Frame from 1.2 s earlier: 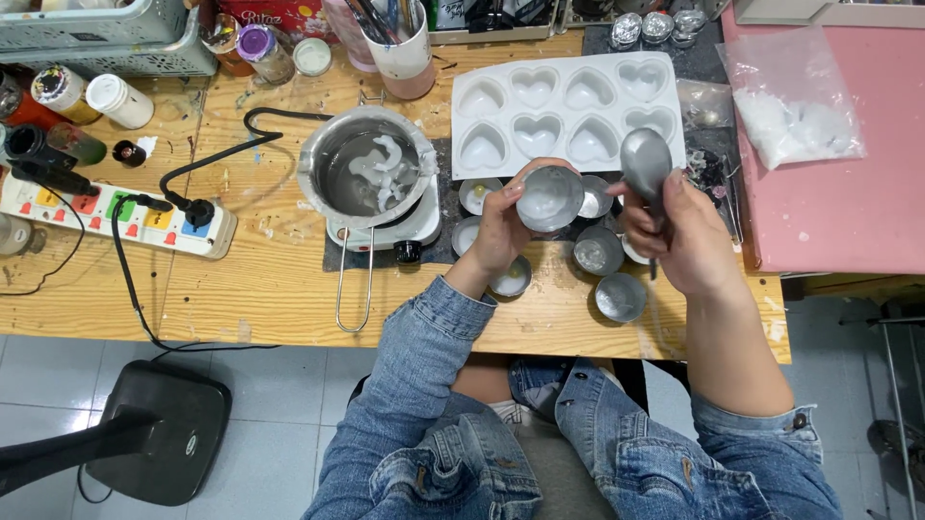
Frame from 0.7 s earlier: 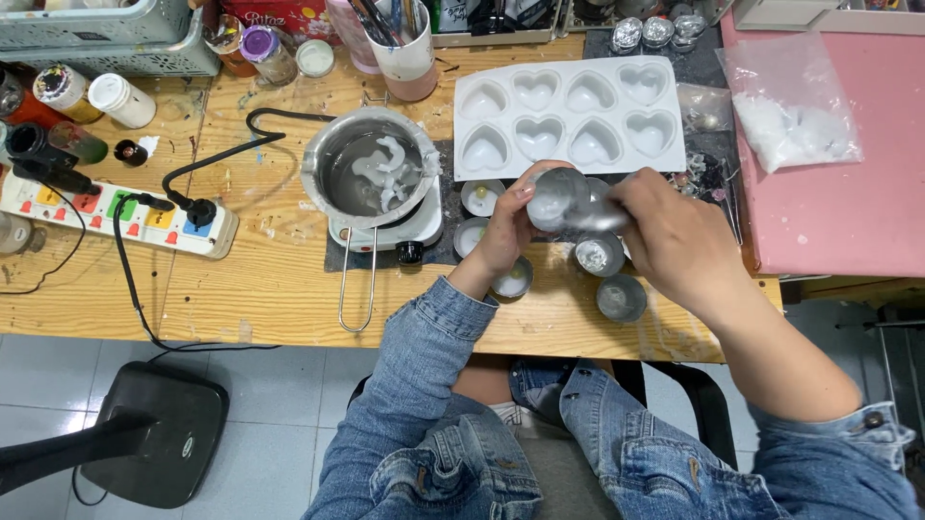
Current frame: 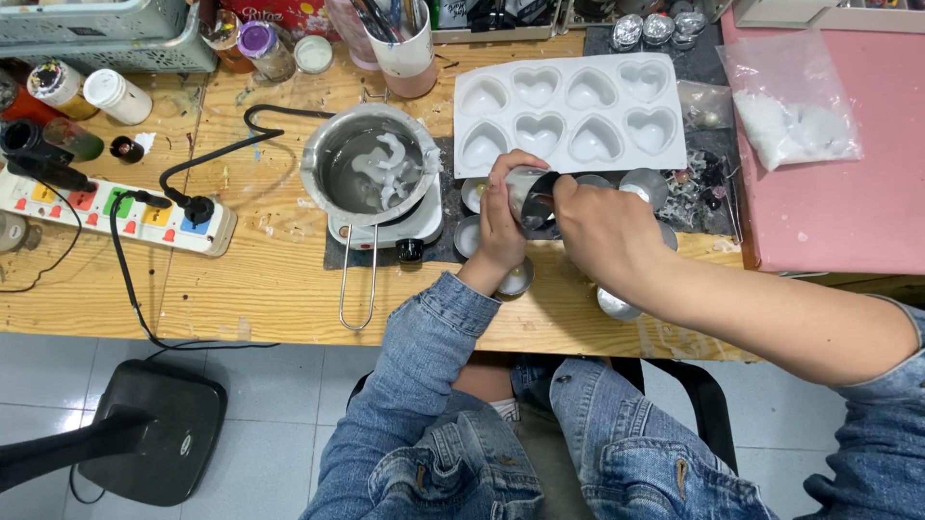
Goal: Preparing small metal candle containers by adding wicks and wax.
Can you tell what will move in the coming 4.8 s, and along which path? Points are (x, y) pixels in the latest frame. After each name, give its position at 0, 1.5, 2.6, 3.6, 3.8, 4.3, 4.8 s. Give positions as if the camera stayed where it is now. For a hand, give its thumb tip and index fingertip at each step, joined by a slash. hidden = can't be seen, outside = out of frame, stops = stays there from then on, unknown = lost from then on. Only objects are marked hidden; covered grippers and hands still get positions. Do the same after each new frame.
metal spoon: (548, 207) (538, 208) (592, 222) (404, 128) (394, 130) (553, 166) (526, 171)
left hand: (492, 177)/(537, 168) (538, 177)/(552, 200) (514, 160)/(551, 168) (525, 169)/(541, 185) (518, 163)/(538, 177) (492, 151)/(540, 151) (488, 162)/(524, 169)
right hand: (576, 211)/(580, 206) (571, 226)/(573, 219) (544, 203)/(566, 236) (394, 146)/(443, 129) (387, 153)/(425, 112) (565, 175)/(584, 167) (563, 181)/(566, 175)

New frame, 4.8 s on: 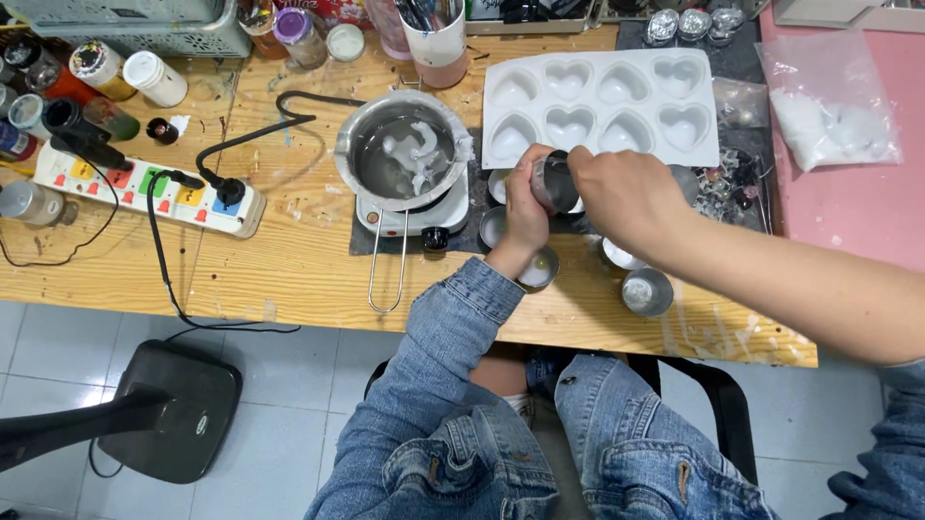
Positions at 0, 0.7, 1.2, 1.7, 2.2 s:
metal spoon: (562, 168) (583, 169) (563, 161) (577, 164) (587, 159)
left hand: (522, 158)/(558, 167) (538, 157)/(572, 160) (524, 150)/(549, 149) (532, 153)/(558, 166) (524, 145)/(563, 162)

